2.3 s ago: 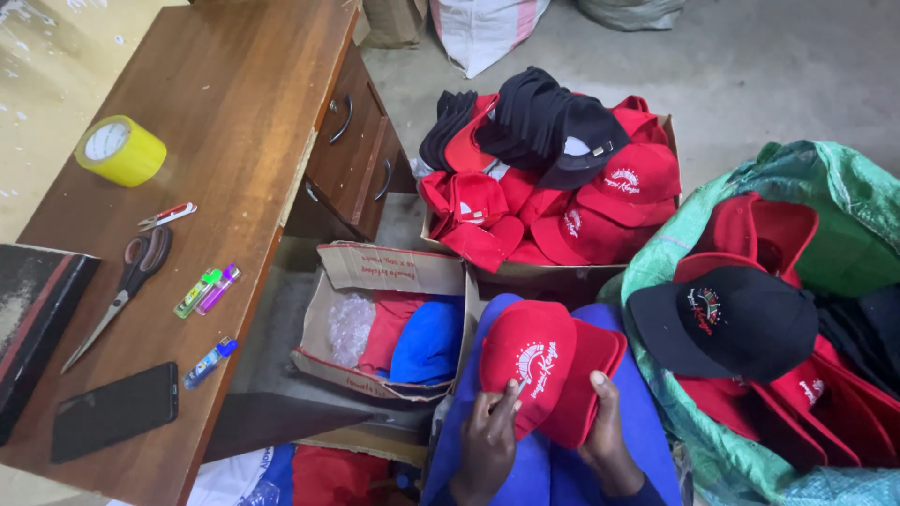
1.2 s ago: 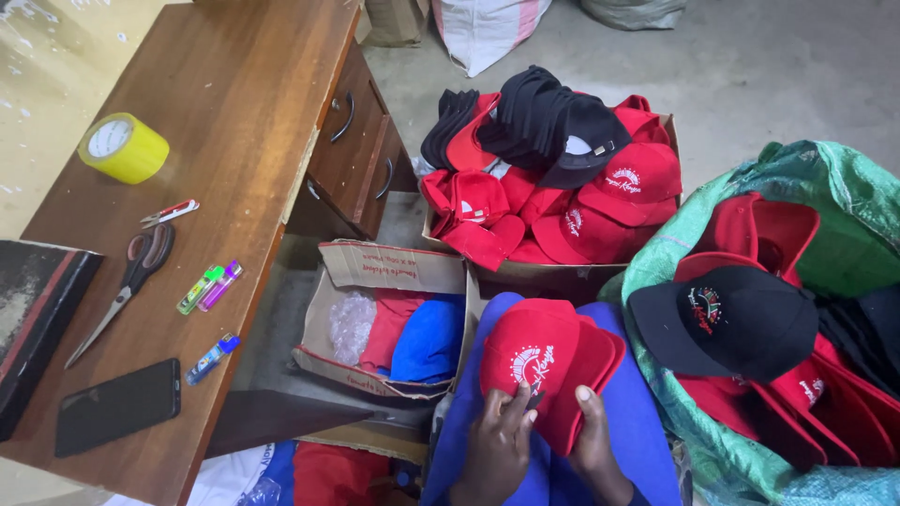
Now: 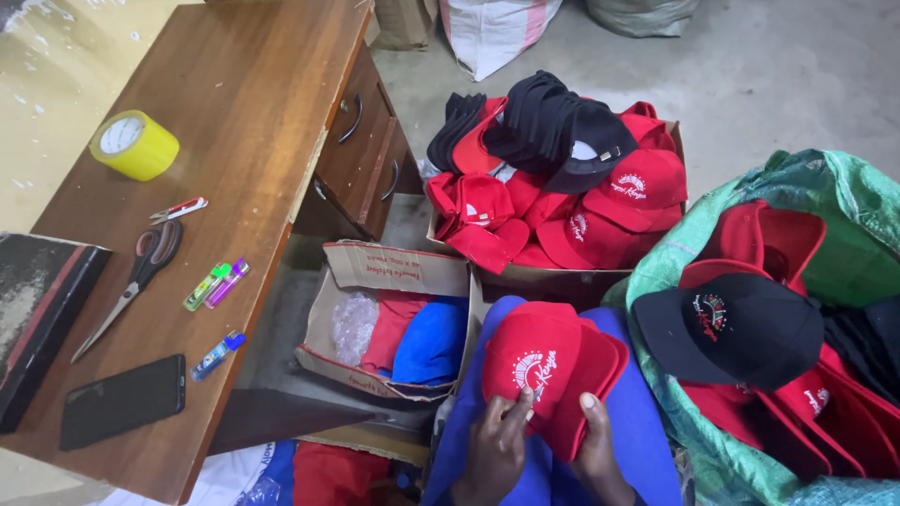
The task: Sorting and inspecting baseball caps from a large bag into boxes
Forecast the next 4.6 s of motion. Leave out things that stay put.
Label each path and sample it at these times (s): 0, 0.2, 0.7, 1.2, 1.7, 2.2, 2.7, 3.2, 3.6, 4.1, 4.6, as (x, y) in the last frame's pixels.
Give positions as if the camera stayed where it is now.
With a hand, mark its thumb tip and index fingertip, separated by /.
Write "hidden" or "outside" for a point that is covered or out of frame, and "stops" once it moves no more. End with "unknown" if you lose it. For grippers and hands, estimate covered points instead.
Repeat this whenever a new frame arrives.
purple thread snips: (505, 391) (500, 389) (490, 370) (490, 371) (495, 367) (493, 367) (486, 382) stops
left hand: (523, 418)/(532, 392) (512, 403)/(518, 371) (500, 390)/(514, 363) (493, 388)/(508, 370) (489, 382)/(510, 368) (494, 382)/(506, 366) (495, 400)/(503, 374) stops
right hand: (588, 400)/(565, 387) (588, 406)/(570, 387) (583, 424)/(569, 387) (579, 424)/(568, 385) (576, 425)/(563, 376) (583, 421)/(565, 377) (586, 412)/(569, 378) (587, 402)/(570, 378) stops

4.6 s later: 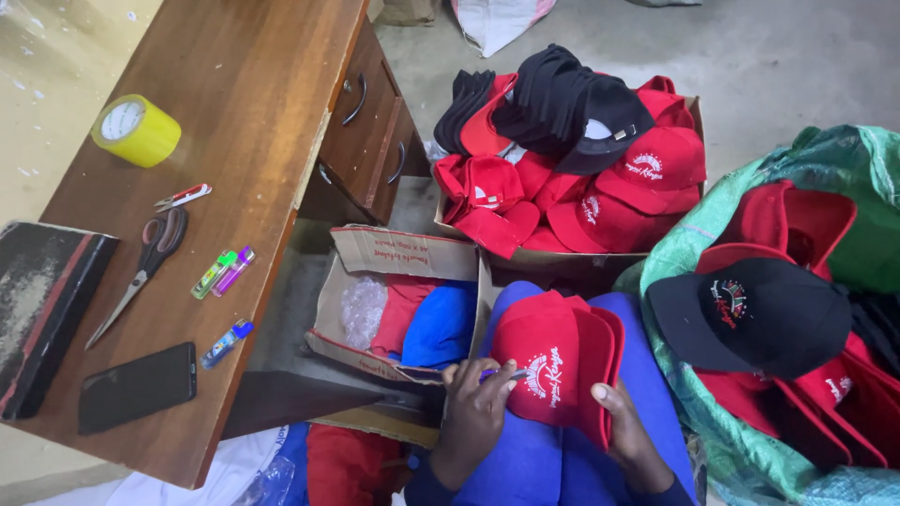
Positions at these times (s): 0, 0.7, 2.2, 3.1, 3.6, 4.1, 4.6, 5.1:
purple thread snips: (503, 374) (504, 376) (504, 378) (501, 378) (505, 378) (526, 395) stops
left hand: (510, 390)/(516, 366) (509, 392)/(515, 367) (508, 392)/(514, 366) (504, 390)/(510, 366) (509, 395)/(514, 367) (534, 403)/(527, 377) stops
right hand: (600, 391)/(583, 368) (597, 393)/(581, 367) (597, 398)/(579, 368) (595, 395)/(576, 364) (593, 401)/(576, 368) (597, 405)/(583, 370) stops

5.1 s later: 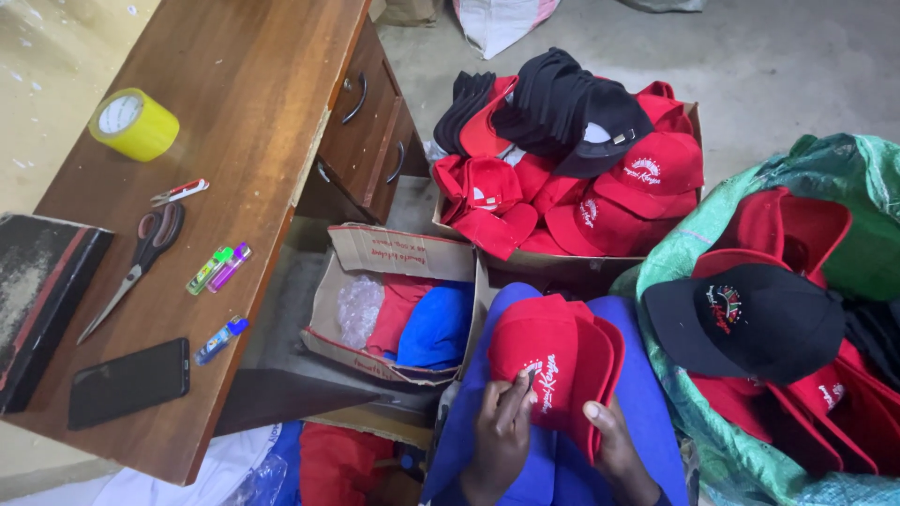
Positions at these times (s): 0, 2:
purple thread snips: (525, 391) (193, 425)
left hand: (531, 402)/(528, 376) (250, 347)/(243, 323)

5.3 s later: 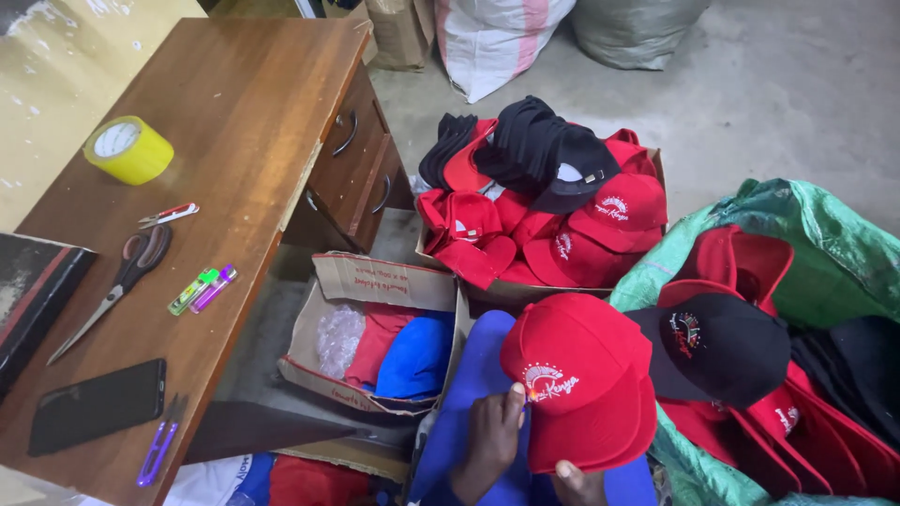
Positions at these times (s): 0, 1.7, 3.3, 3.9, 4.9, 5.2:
stack of red caps with white logo: (582, 379) (687, 310) stops
blue lighter: (522, 401) (254, 306) stops
stack of black caps with colorful logo: (547, 153) (547, 153) (547, 153) (550, 132) (565, 267) (544, 284)
left hand: (521, 394)/(521, 417) (272, 365)/(255, 353) (491, 197)/(487, 169) (501, 210)/(504, 186) unknown
right hand: (562, 469)/(586, 409) (550, 391)/(530, 391) (527, 299)/(526, 296) (537, 205)/(552, 209) (589, 344)/(588, 342) (586, 337)/(594, 310)

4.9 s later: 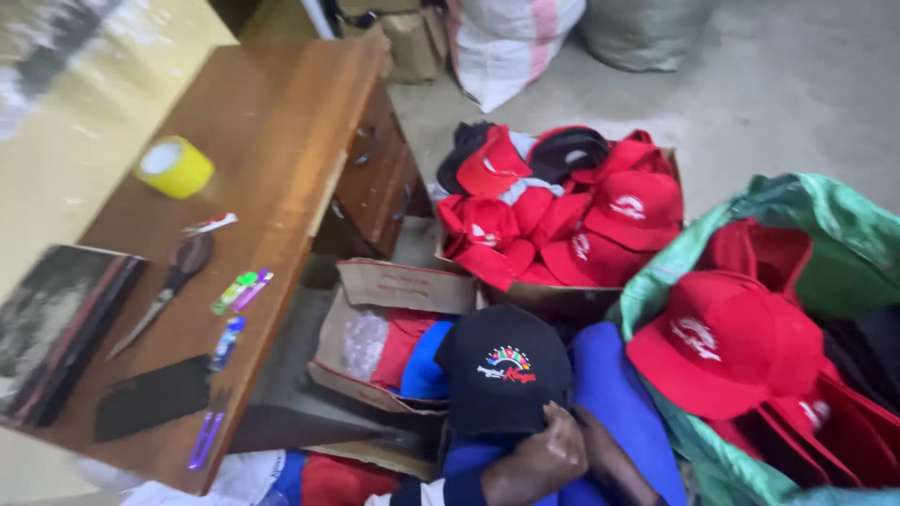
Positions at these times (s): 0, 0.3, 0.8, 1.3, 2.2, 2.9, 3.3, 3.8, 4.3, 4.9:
purple thread snips: (207, 432) (207, 432) (207, 432) (207, 432) (207, 432) (207, 432) (207, 432) (331, 445) (457, 458) (456, 464)
stack of black caps with colorful logo: (506, 368) (487, 426) (483, 476) (456, 461) (465, 474) (458, 461) (473, 448) (480, 456) (493, 442) (491, 449)
right hand: (554, 420)/(552, 418) (550, 425)/(548, 389) (521, 440)/(512, 407) (549, 430)/(538, 439) (502, 409)/(502, 406) (524, 437)/(499, 434) (538, 424)/(507, 393) (533, 475)/(515, 418) (543, 484)/(524, 425) outside/(521, 418)

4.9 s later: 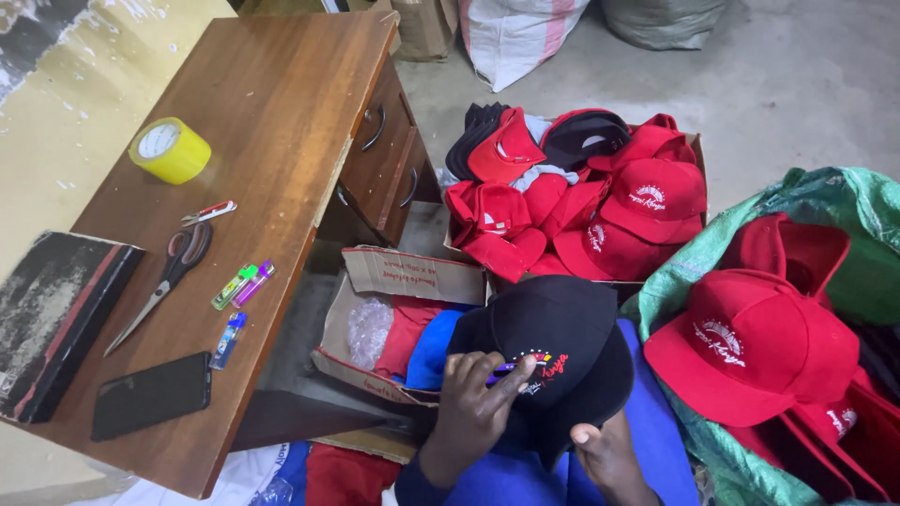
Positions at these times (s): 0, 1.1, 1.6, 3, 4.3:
left hand: (521, 385)/(534, 359) (518, 394)/(536, 363) (511, 387)/(515, 353) (511, 377)/(520, 348) (513, 376)/(529, 348)
right hand: (579, 434)/(585, 351) (573, 437)/(585, 354) (602, 425)/(575, 379) (595, 429)/(578, 375) (583, 435)/(579, 376)

